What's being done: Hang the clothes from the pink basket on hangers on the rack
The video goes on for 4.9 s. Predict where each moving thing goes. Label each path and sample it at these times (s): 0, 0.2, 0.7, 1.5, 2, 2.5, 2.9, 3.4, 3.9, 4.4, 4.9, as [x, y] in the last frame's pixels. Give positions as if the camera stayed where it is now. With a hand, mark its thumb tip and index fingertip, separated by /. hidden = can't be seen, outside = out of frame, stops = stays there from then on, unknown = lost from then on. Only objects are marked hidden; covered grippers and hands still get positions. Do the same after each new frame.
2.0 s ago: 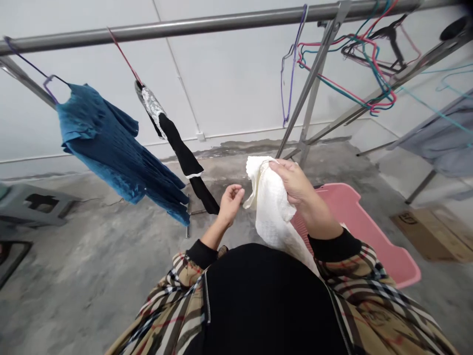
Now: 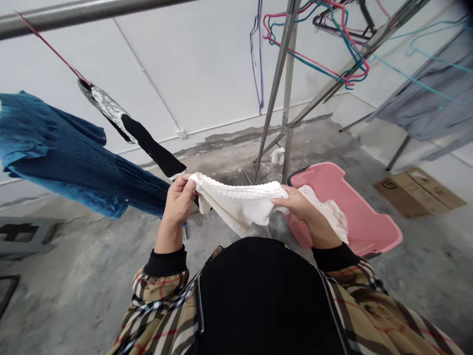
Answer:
white knit top: [238, 203] [245, 205] [253, 204] [243, 209] [241, 210] [254, 205] [247, 193] [248, 198] [252, 199] [250, 192] [241, 207]
left hand: [194, 180]/[196, 181] [200, 192]/[198, 190] [206, 199]/[207, 194] [204, 184]/[208, 185] [243, 187]/[244, 188] [251, 207]/[240, 207] [244, 204]/[240, 201] [244, 210]/[240, 202] [244, 206]/[243, 204] [228, 199]/[227, 196] [208, 193]/[207, 193]
right hand: [271, 202]/[269, 193] [283, 196]/[278, 188] [295, 185]/[293, 185] [274, 194]/[271, 195] [237, 197]/[233, 185] [245, 173]/[242, 170] [249, 174]/[248, 168] [252, 174]/[251, 168] [255, 172]/[253, 165] [269, 165]/[267, 159] [262, 172]/[260, 169]

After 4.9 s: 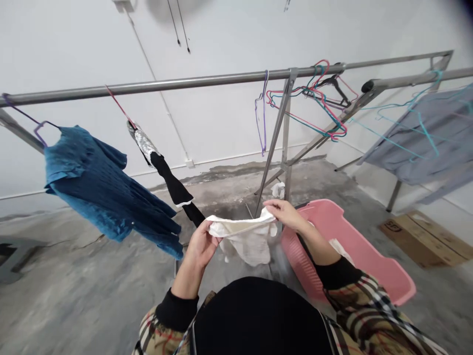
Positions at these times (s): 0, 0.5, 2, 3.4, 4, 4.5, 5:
white knit top: [245, 237] [211, 270] [216, 264] [215, 250] [209, 234] [232, 242] [226, 249]
purple wire hanger: [263, 116] [265, 110] [284, 110] [252, 246] [251, 246] [254, 231] [258, 220]
left hand: [216, 220]/[215, 220] [217, 231]/[212, 238] [209, 234]/[206, 243] [208, 223]/[210, 223] [240, 236]/[241, 229] [230, 224]/[235, 220] [219, 221]/[227, 217]
right hand: [266, 204]/[264, 201] [270, 140]/[270, 134] [303, 121]/[301, 122] [268, 245]/[261, 246] [251, 237]/[248, 245] [255, 224]/[258, 232] unknown

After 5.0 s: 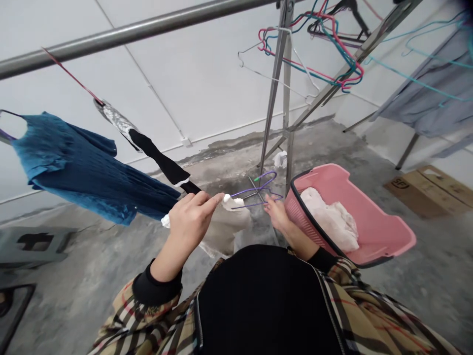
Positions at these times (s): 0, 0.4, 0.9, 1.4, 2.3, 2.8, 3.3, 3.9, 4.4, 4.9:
white knit top: [222, 227] [218, 228] [219, 218] [227, 221] [231, 213] [260, 205] [259, 201] [249, 129] [229, 118] [222, 113]
purple wire hanger: [251, 195] [251, 194] [254, 192] [235, 188] [234, 191] [251, 178] [262, 158] [237, 31] [217, 51] [216, 48]
left hand: [212, 200]/[221, 195] [204, 203]/[212, 197] [207, 202]/[214, 195] [187, 206]/[192, 199] [189, 205]/[194, 199] [189, 207]/[190, 202] [169, 200]/[172, 198] [206, 220]/[204, 213] [204, 232]/[205, 225] [238, 231]/[237, 223]

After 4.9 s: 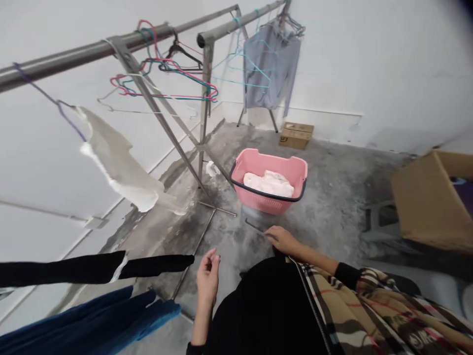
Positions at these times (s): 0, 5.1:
white lace top: [269, 183] [335, 62]
left hand: [220, 255]/[216, 250] [286, 104]/[280, 107]
right hand: [269, 238]/[263, 236] [340, 69]/[339, 79]

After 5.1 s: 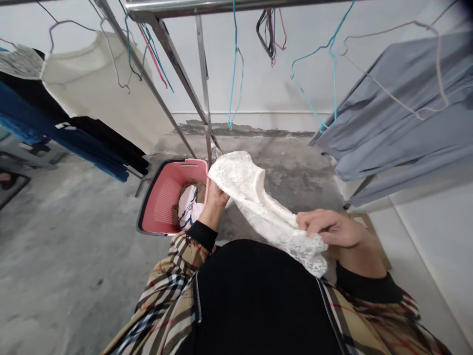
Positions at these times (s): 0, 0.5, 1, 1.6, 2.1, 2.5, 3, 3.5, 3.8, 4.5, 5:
white lace top: [259, 202] [261, 203] [263, 204] [273, 210] [259, 209] [231, 217] [234, 228] [226, 216] [227, 205] [229, 211] [222, 218]
turquoise wire hanger: [236, 79] [236, 79] [236, 79] [236, 79] [236, 79] [236, 79] [219, 82] [271, 207] [265, 223] [261, 215] [259, 212]
right hand: [321, 239]/[311, 247] [278, 203]/[267, 189] [283, 178]/[274, 169] [280, 187]/[275, 179] [285, 187]/[280, 184] [226, 103]/[240, 94] [231, 111]/[229, 108] [280, 212]/[273, 209] [276, 223]/[269, 226] [259, 205]/[260, 218] [257, 202]/[258, 216]

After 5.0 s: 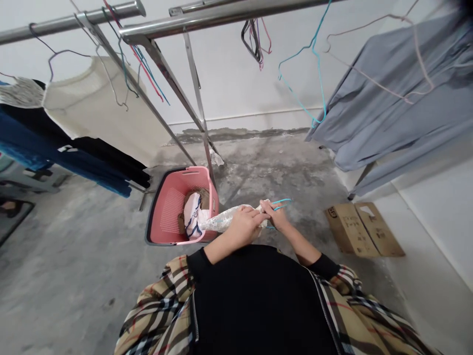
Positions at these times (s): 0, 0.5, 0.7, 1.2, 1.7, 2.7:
white lace top: [229, 221] [240, 223] [239, 224] [243, 225] [237, 216] [268, 222]
turquoise wire hanger: [265, 211] [263, 203] [260, 205] [264, 209] [237, 192] [247, 196]
left hand: [257, 223]/[267, 216] [245, 208]/[249, 202] [240, 207]/[246, 202] [239, 208]/[246, 204] [218, 197]/[221, 191] [232, 198]/[237, 195]
right hand: [262, 201]/[265, 215] [272, 200]/[267, 196] [273, 207]/[272, 200] [263, 204]/[264, 204] [277, 196]/[277, 198] [302, 204]/[294, 204]

